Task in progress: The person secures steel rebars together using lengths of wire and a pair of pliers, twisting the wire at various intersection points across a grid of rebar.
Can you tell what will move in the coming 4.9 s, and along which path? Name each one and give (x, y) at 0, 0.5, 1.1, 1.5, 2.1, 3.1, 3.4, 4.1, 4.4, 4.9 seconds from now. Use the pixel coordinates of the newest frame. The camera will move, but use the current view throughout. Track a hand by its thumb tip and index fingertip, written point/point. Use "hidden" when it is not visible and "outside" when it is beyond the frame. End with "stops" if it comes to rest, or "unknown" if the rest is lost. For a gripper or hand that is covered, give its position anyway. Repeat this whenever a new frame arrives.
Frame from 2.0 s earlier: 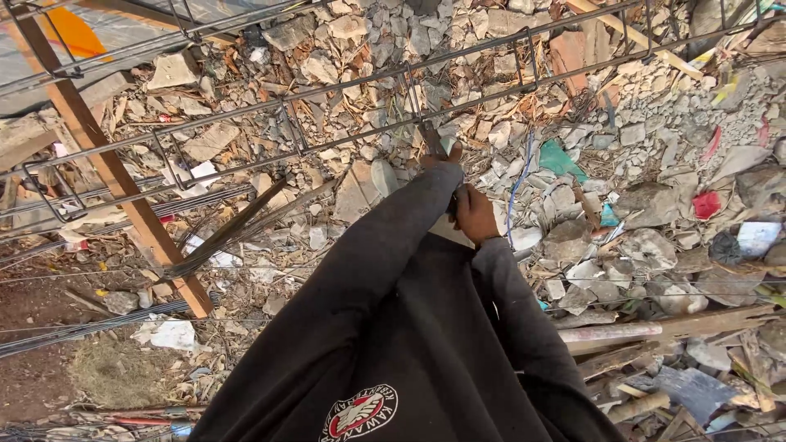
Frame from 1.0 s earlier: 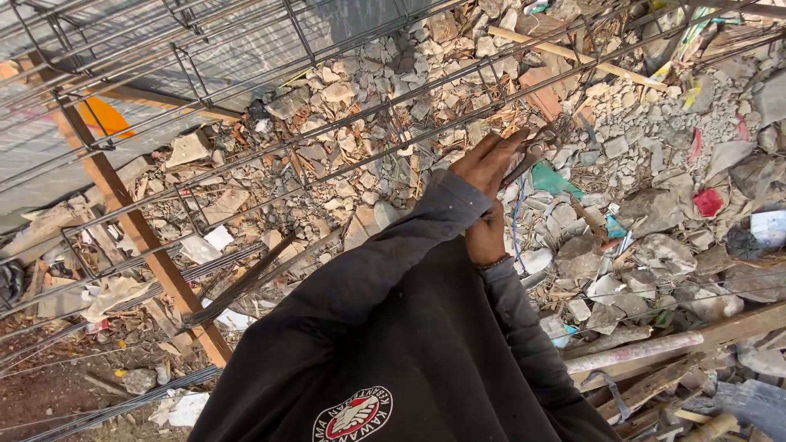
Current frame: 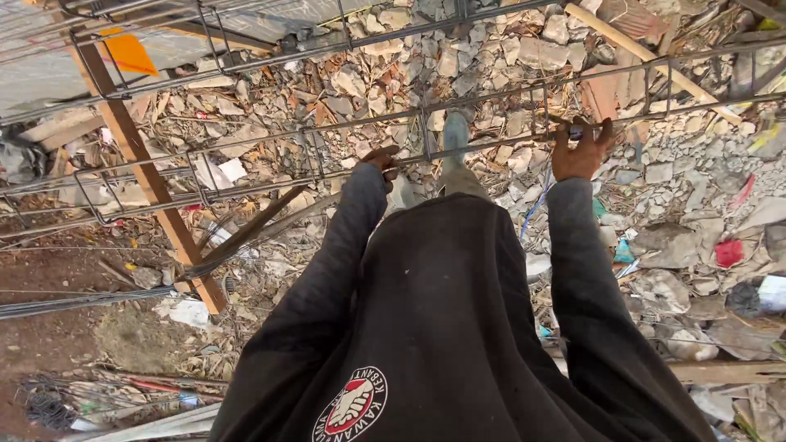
steel pincer pliers: (575, 133) (499, 144) (499, 144) (499, 144) (499, 144) (499, 144) (499, 144) (551, 132) (573, 127) (612, 118)
thin length of tie wire: (411, 152) (389, 152) (382, 144) (381, 153) (379, 151) (372, 144) (383, 140) hidden hidden hidden
left hand: (388, 155)/(395, 149) (380, 161)/(383, 162) (385, 158)/(384, 160) (383, 154)/(382, 157) (380, 152)/(378, 155) (377, 157)/(374, 154) (386, 148)/(381, 146) unknown
right hand: (567, 128)/(583, 118) (418, 143)/(415, 131) (376, 120)/(377, 116) (387, 162)/(382, 157) (380, 155)/(382, 137) (374, 139)/(376, 131) (386, 159)/(382, 147) (387, 127)/(389, 113) (412, 108)/(401, 96) (612, 82)/(632, 71)

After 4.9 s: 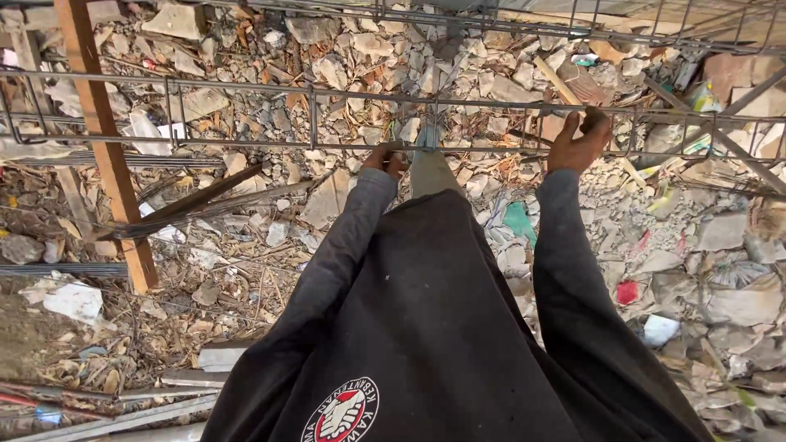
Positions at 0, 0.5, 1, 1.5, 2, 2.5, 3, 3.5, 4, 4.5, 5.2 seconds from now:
steel pincer pliers: (548, 144) (551, 158) (500, 140) (317, 149) (331, 112) (339, 108) (369, 80) (375, 103) (367, 109) (379, 102) (369, 109)
thin length of tie wire: hidden (412, 136) (367, 139) (372, 119) (396, 95) (397, 99) (389, 106) (379, 114) (382, 115) (388, 101) (385, 106)
left hand: (397, 156)/(396, 145) (386, 125)/(394, 123) (349, 133)/(358, 125) (363, 120)/(373, 110) (377, 95)/(387, 91) (376, 97)/(389, 93) (368, 108)/(379, 103) (360, 109)/(371, 105) (361, 109)/(372, 106) (370, 102)/(379, 100) (366, 102)/(377, 98)
right hand: (565, 108)/(582, 102) (562, 164)/(571, 161) (512, 120)/(487, 111) (408, 99)/(361, 110) (406, 32)/(374, 75) (401, 45)/(369, 63) (424, 45)/(417, 21) (451, 78)/(423, 57) (446, 78)/(407, 63) (441, 76)/(456, 61) (433, 65)/(433, 42)

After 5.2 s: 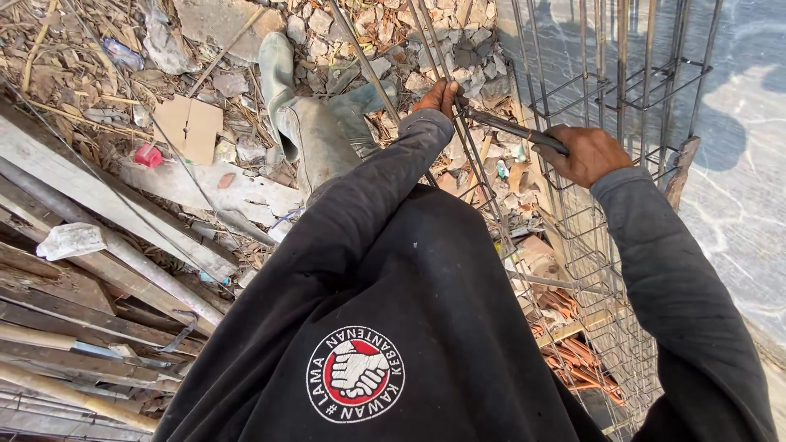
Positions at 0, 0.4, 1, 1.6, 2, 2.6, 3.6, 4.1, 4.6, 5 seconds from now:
steel pincer pliers: (511, 128) (518, 124) (509, 138) (518, 139) (520, 148) (506, 147) (517, 161) (524, 240) (531, 170) (546, 126)
left hand: (455, 81)/(459, 88) (480, 122)/(479, 132) (508, 119)/(527, 150) (505, 113)/(522, 134) (496, 108)/(517, 124) (481, 108)/(504, 119) (521, 132)/(523, 152) (497, 209)/(527, 201) (399, 99)/(400, 106) (430, 96)/(426, 109)
right hand: (539, 147)/(552, 135) (542, 142)/(557, 128) (534, 138)/(544, 163) (550, 155)/(557, 121) (549, 135)/(557, 164) (542, 146)/(549, 174) (541, 188)/(519, 198) (512, 237)/(519, 214) (529, 156)/(530, 149) (486, 122)/(487, 100)

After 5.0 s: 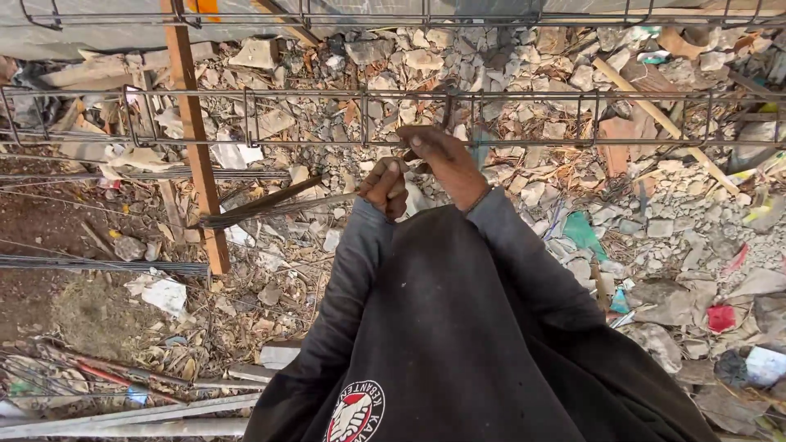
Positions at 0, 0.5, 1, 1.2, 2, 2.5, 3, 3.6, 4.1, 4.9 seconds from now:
thin length of tie wire: (400, 157) (428, 163) (455, 162) (454, 166) (534, 167) (591, 170) (583, 168) (583, 176) (507, 167) (489, 151)
left hand: (392, 164)/(399, 171) (425, 166)/(422, 165) (439, 167)/(438, 175) (438, 161)/(439, 160) (514, 177)/(514, 172) (562, 169)/(559, 180) (549, 164)/(547, 169) (540, 179)/(542, 195) (501, 142)/(509, 144) (469, 120)/(469, 118)
right hand: (420, 137)/(411, 129) (443, 151)/(438, 161) (480, 158)/(472, 151) (470, 177)/(464, 175) (550, 157)/(568, 157) (634, 168)/(632, 138) (619, 173)/(609, 174) (622, 166)/(634, 156) (524, 174)/(514, 172) (507, 169)/(501, 162)

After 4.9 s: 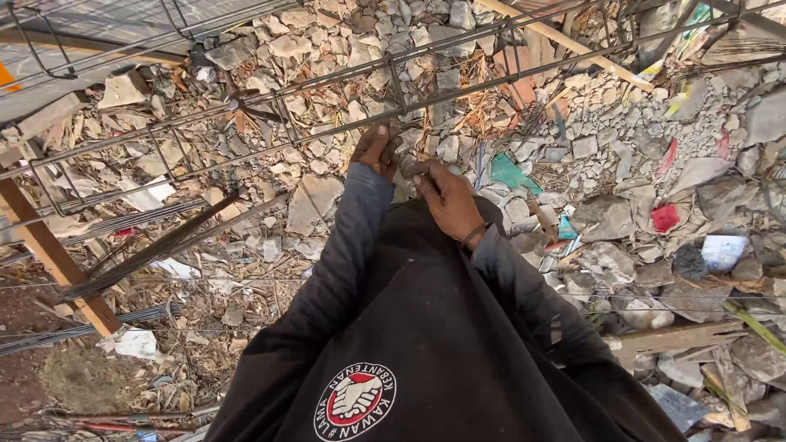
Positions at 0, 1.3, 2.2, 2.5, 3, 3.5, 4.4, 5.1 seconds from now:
thin length of tie wire: (405, 160) (417, 154) (413, 153) (413, 151) (422, 136) (413, 140) (412, 142) (412, 150)
left hand: (379, 130)/(381, 126) (426, 150)/(402, 146) (417, 144)/(411, 139) (418, 145)/(412, 141) (413, 140)/(405, 141) (405, 121)/(394, 126) (409, 130)/(403, 142) (403, 144)/(403, 144)
right hand: (422, 179)/(415, 173) (430, 158)/(430, 157) (424, 163)/(418, 158) (423, 163)/(417, 158) (429, 145)/(430, 135) (426, 149)/(427, 140) (420, 138)/(426, 136) (429, 123)/(420, 145)

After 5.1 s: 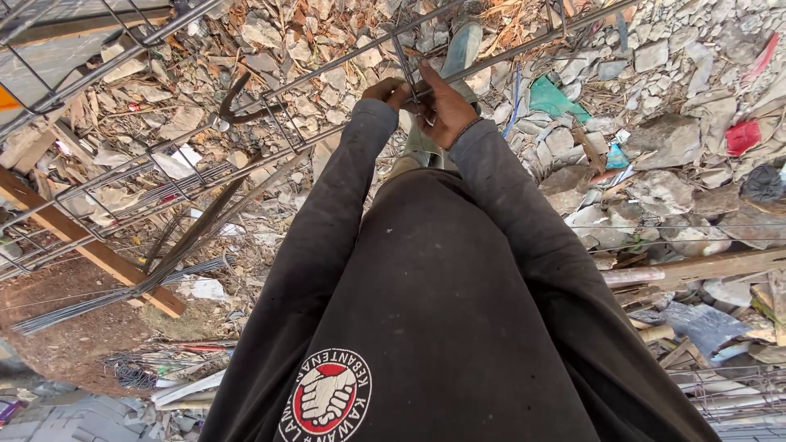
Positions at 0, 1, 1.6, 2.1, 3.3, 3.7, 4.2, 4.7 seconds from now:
steel pincer pliers: (243, 106) (243, 106) (243, 106) (243, 106) (243, 106) (220, 107) (514, 115) (476, 141)
thin length of tie wire: (414, 96) (430, 100) (440, 85) (450, 86) hidden hidden (431, 102) (445, 98)
left hand: (405, 87)/(406, 87) (434, 84)/(426, 81) (435, 102)/(436, 96) (474, 98)/(462, 85) (423, 108)/(431, 109) (425, 101)/(427, 101) (436, 116)/(431, 113) (452, 110)/(444, 104)
right hand: (428, 62)/(421, 91) (428, 105)/(435, 103) (453, 73)/(448, 81) (451, 92)/(446, 92) (256, 129)/(242, 101) (201, 129)/(196, 113) (485, 138)/(480, 115) (466, 176)/(467, 154)

